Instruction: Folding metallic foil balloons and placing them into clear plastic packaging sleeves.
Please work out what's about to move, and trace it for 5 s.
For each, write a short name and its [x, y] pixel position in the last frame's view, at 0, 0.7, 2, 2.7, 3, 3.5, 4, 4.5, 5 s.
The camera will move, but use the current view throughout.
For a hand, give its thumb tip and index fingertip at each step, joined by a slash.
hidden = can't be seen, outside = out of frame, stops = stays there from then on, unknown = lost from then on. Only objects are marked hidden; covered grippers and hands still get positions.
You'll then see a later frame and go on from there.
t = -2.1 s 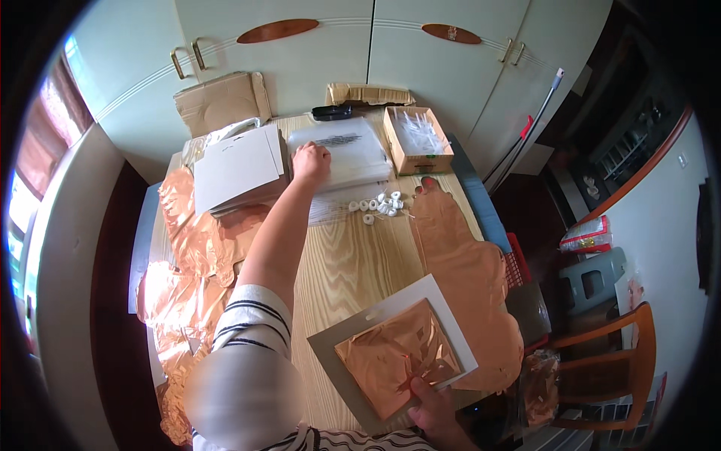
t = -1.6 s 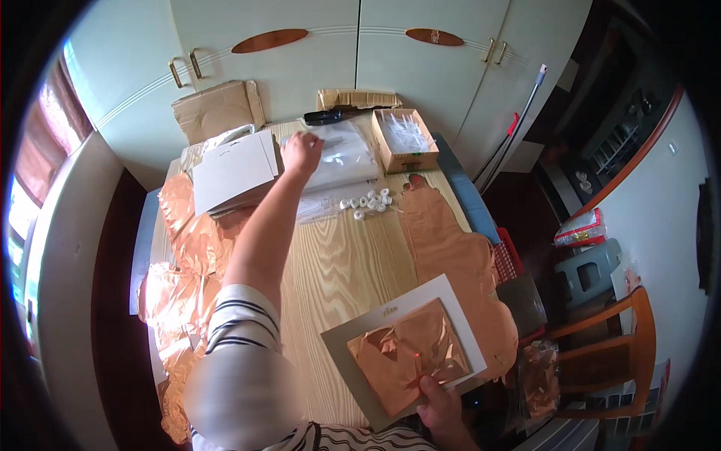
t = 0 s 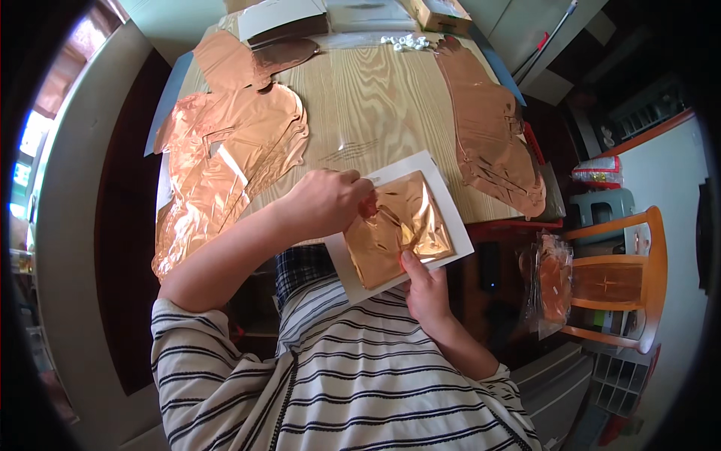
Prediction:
folded copper foil balloon with white backing card: [398, 229] [386, 230] [378, 236] [379, 231] [372, 239] [375, 282] [376, 276] [376, 246] [377, 236]
clear plastic sleeve with printed warning: [353, 158] [357, 162] [366, 201] [370, 209] [366, 218] [375, 264] [375, 269] [376, 246] [377, 236]
left hand: [357, 209]/[365, 200] [370, 211]/[376, 199] [337, 231]/[352, 218] [348, 252]/[356, 237] [345, 256]/[353, 246] [331, 277]/[334, 248] [325, 301]/[305, 252] [339, 313]/[318, 235] [342, 297]/[318, 236]
right hand: [404, 253]/[404, 240] [387, 254]/[381, 243] [396, 262]/[391, 254] [399, 252]/[388, 253] [395, 270]/[386, 265] [423, 261]/[418, 241] [423, 283]/[429, 252] [412, 289]/[441, 233] [412, 293]/[433, 233]

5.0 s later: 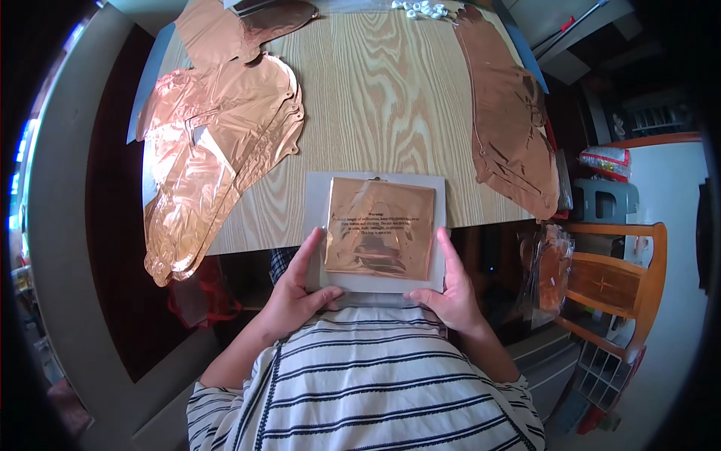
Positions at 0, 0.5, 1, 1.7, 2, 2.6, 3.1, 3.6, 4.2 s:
folded copper foil balloon with white backing card: [379, 232] [386, 212] [386, 214] [375, 203] [376, 202] [375, 211] [379, 211] [382, 196] [377, 191]
clear plastic sleeve with printed warning: [379, 232] [386, 212] [386, 214] [375, 203] [376, 202] [375, 211] [379, 211] [382, 196] [377, 191]
left hand: [339, 297]/[314, 230] [400, 201]/[381, 155] [410, 211]/[385, 153] [356, 269]/[338, 202] [355, 264]/[338, 207] [361, 150]/[353, 160] [363, 142]/[363, 148] [366, 212]/[369, 160] [358, 252]/[363, 202]
right hand: [411, 294]/[438, 230] [418, 275]/[459, 216] [397, 272]/[389, 254] [398, 261]/[385, 254] [397, 259]/[383, 250] [395, 269]/[379, 260] [397, 268]/[384, 261] [398, 253]/[381, 246] [423, 238]/[412, 242]

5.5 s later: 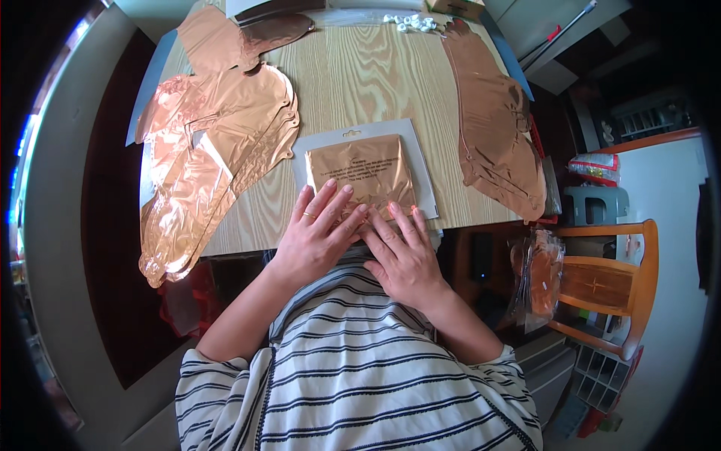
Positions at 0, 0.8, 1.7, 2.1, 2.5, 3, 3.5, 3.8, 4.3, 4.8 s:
clear plastic straw: hidden hidden hidden [361, 48] [417, 196] [399, 238] [415, 194] [408, 185] hidden hidden
left hand: [353, 238]/[365, 207] [348, 249]/[361, 213] [352, 244]/[356, 206] [349, 242]/[355, 207] [349, 239]/[356, 207] [367, 223]/[370, 212] [366, 226]/[367, 215] [360, 242]/[369, 232] [267, 257]/[263, 241] [259, 312]/[253, 303]
right hand: [365, 265]/[363, 229] [420, 242]/[410, 227] [370, 36]/[372, 32] [377, 48]/[379, 45] [442, 196]/[447, 190] [425, 245]/[428, 246] [420, 228]/[421, 197] [420, 210]/[422, 201] [411, 256]/[413, 241] [429, 296]/[431, 293]

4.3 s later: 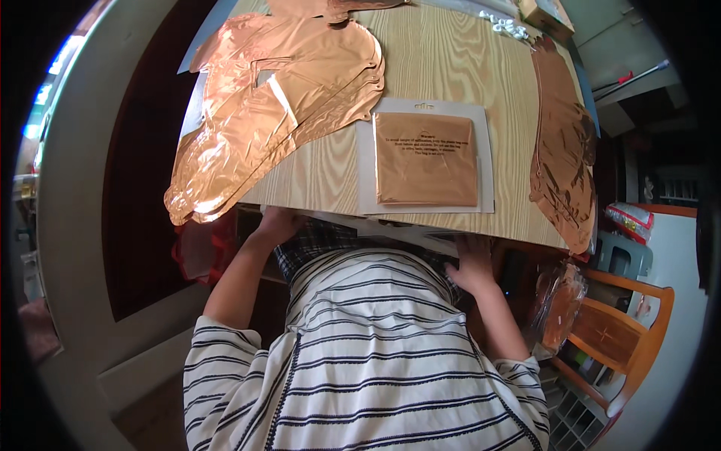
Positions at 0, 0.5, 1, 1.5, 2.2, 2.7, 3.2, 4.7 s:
left hand: [304, 218]/[302, 201] [279, 272]/[276, 261] [443, 218]/[458, 180] [461, 220]/[476, 186] [463, 216]/[474, 184] [460, 233]/[481, 203] [299, 225]/[301, 222] [316, 273]/[291, 257]
right hand: [451, 256]/[458, 241] [456, 300]/[459, 298] [477, 240]/[490, 205] [470, 246]/[483, 220] [480, 240]/[487, 237] [476, 254]/[491, 251] [474, 243]/[488, 240] [469, 249]/[477, 218]

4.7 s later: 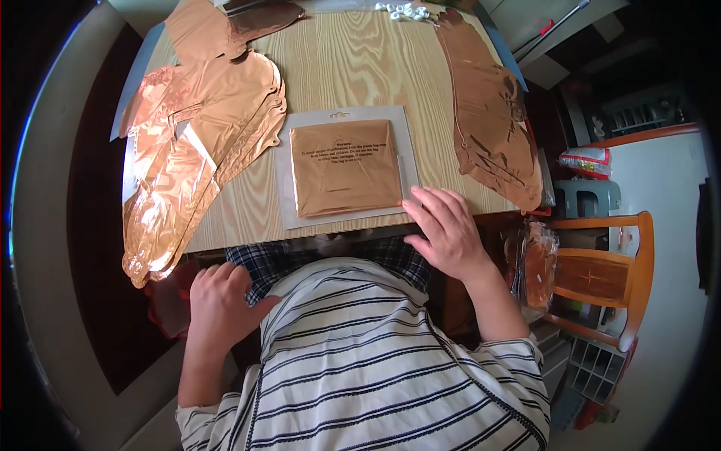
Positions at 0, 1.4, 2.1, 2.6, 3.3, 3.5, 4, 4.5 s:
folded copper foil balloon with white backing card: [345, 168] [360, 178] [372, 155] [403, 185] [539, 177] hidden hidden hidden
clear plastic sleeve with printed warning: [345, 168] [360, 178] [372, 155] [403, 185] [539, 177] hidden hidden hidden
left hand: [271, 302]/[243, 294] [331, 239]/[348, 203] [310, 193]/[272, 113] [333, 200]/[324, 140] [298, 230]/[305, 211] [251, 206]/[252, 189] [191, 180]/[184, 176] [183, 158]/[179, 160]
right hand: [413, 239]/[407, 207] [407, 226]/[433, 202] [449, 209]/[454, 190] [505, 182]/[503, 147] [528, 178]/[532, 178] [506, 188]/[511, 189] [570, 183]/[570, 179] [272, 153]/[265, 146]

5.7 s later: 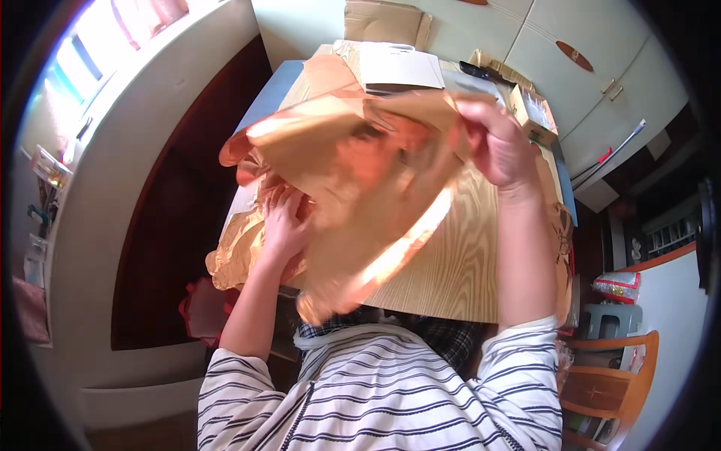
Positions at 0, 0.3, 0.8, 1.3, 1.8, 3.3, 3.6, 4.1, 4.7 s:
copper foil letter A balloon: [366, 175] [418, 199] [417, 211] [435, 222] [396, 206] stops
long copper foil letter balloon: [560, 242] [560, 242] [560, 242] [560, 242] [543, 234] [629, 356] [581, 225] [448, 219] [438, 219]
left hand: [320, 214]/[307, 187] [323, 213]/[312, 185] [325, 178]/[315, 146] [306, 148]/[297, 132] [335, 146]/[330, 131] [525, 228]/[530, 188] [499, 188]/[503, 170] [374, 244]/[387, 207] [374, 150]/[374, 140]
right hand: [461, 113]/[454, 116] [486, 209]/[486, 212] [454, 215]/[463, 187] [453, 213]/[456, 191] [529, 191]/[540, 196] [661, 334]/[664, 333] [589, 206]/[585, 199] [438, 163]/[442, 169] [442, 206]/[448, 183]

